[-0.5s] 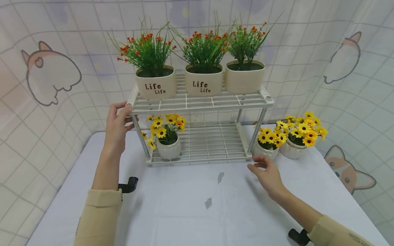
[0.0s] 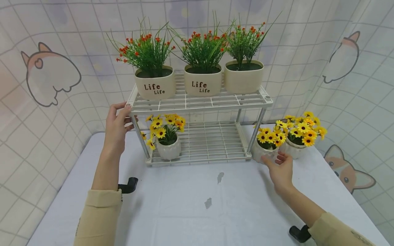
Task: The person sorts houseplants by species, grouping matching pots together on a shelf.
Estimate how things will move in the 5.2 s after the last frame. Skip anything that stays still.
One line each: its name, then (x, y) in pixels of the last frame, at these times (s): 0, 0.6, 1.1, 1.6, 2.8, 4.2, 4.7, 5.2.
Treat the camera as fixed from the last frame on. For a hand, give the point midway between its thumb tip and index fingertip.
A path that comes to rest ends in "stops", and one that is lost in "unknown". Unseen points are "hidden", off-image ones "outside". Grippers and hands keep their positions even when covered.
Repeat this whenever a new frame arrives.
white pot of yellow flowers: (267, 146) (267, 147) (268, 147) (271, 151) (246, 157) (205, 140) (202, 139) (202, 139)
right hand: (268, 153) (266, 144) (265, 143) (269, 147) (246, 156) (206, 139) (202, 137) (207, 142)

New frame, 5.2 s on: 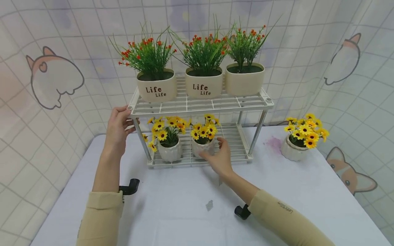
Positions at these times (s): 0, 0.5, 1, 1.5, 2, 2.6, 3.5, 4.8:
white pot of yellow flowers: (299, 141) (299, 141) (299, 141) (299, 141) (300, 141) (300, 141) (302, 146) (277, 163)
right hand: (208, 144) (232, 153) (258, 156) (287, 150) (297, 144) (297, 141) (300, 145) (276, 160)

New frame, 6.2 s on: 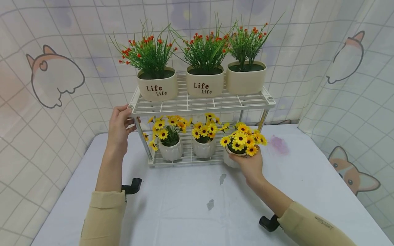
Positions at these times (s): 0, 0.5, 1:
white pot of yellow flowers: (238, 148) (233, 141) (235, 136)
right hand: (238, 146) (233, 139) (234, 135)

